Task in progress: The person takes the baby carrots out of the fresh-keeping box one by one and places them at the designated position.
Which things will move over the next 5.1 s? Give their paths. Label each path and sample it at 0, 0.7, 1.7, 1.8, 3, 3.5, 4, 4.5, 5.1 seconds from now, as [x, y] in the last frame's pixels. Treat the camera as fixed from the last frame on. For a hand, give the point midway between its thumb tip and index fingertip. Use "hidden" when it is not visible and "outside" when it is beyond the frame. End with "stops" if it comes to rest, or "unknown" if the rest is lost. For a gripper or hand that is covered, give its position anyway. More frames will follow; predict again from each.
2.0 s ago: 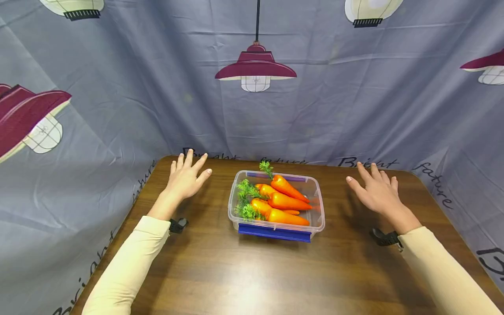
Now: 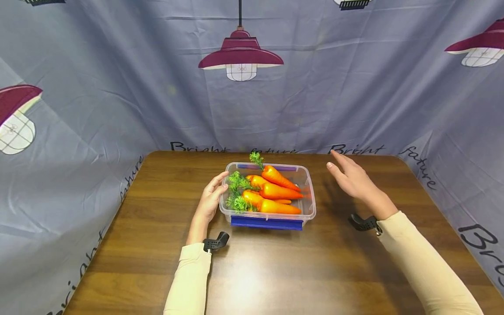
orange carrot with green top: [278, 192] [278, 192] [273, 191] [273, 191] [297, 170] [325, 174] [327, 185] [319, 198] [314, 196]
right hand: [335, 156] [297, 166] [276, 190] [276, 190] [304, 154] [331, 159] [332, 172] [324, 184] [324, 184]

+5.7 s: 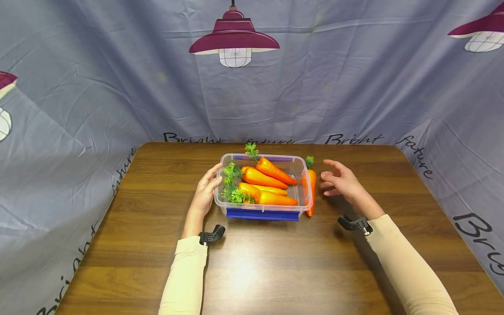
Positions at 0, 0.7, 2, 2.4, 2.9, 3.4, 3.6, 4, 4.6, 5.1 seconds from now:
orange carrot with green top: [275, 199] [275, 199] [268, 197] [269, 197] [269, 192] [278, 175] [286, 167] [310, 162] [330, 176] [325, 189]
right hand: [327, 168] [303, 155] [269, 194] [268, 195] [267, 187] [282, 159] [292, 149] [321, 145] [340, 162] [332, 175]

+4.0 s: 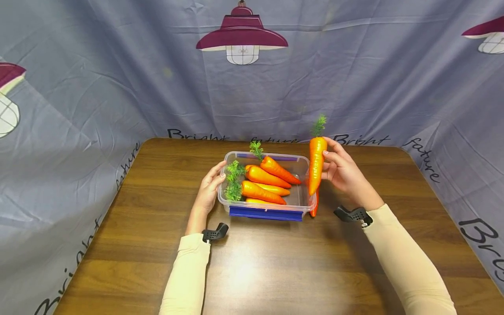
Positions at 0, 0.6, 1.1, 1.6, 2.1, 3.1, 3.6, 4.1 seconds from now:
orange carrot with green top: [316, 163] [336, 177] [330, 190] stops
right hand: [327, 146] [345, 163] [337, 176] [335, 178] [339, 179] [339, 163] [300, 157] [263, 176]

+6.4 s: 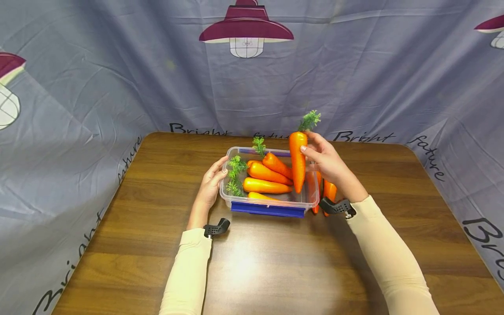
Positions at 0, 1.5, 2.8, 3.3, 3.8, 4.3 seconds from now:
orange carrot with green top: [298, 159] [355, 179] [346, 192] [348, 194] [349, 194] [344, 194]
right hand: [306, 141] [366, 165] [357, 178] [363, 177] [362, 182] [358, 182]

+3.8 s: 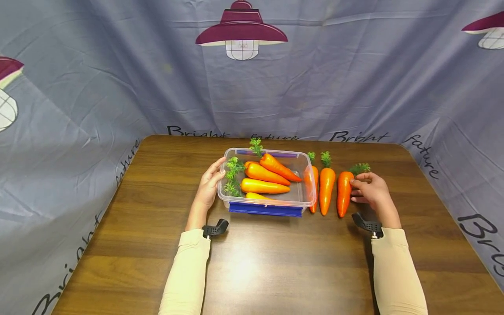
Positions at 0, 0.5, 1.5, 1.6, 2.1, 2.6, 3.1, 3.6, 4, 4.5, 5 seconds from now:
orange carrot with green top: [278, 167] [278, 167] [278, 167] [278, 167] [276, 167] [277, 170] [277, 169] [280, 160] [305, 148] [348, 154] [365, 179]
right hand: [358, 181] [354, 181] [298, 151] [292, 153] [272, 161] [274, 163] [274, 163] [278, 151] [309, 132] [356, 137] [373, 164]

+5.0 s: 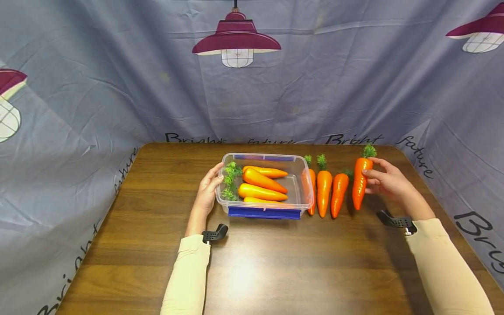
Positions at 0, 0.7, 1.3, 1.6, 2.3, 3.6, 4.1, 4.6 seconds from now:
orange carrot with green top: [361, 180] [354, 197] [351, 198] [346, 196] stops
orange carrot with green top: [262, 180] [262, 180] [262, 180] [262, 180] [262, 180] [261, 180] [261, 177] [268, 166]
right hand: [368, 165] [363, 182] [364, 182] [368, 177] [325, 147] [257, 175] [256, 171] [264, 156]

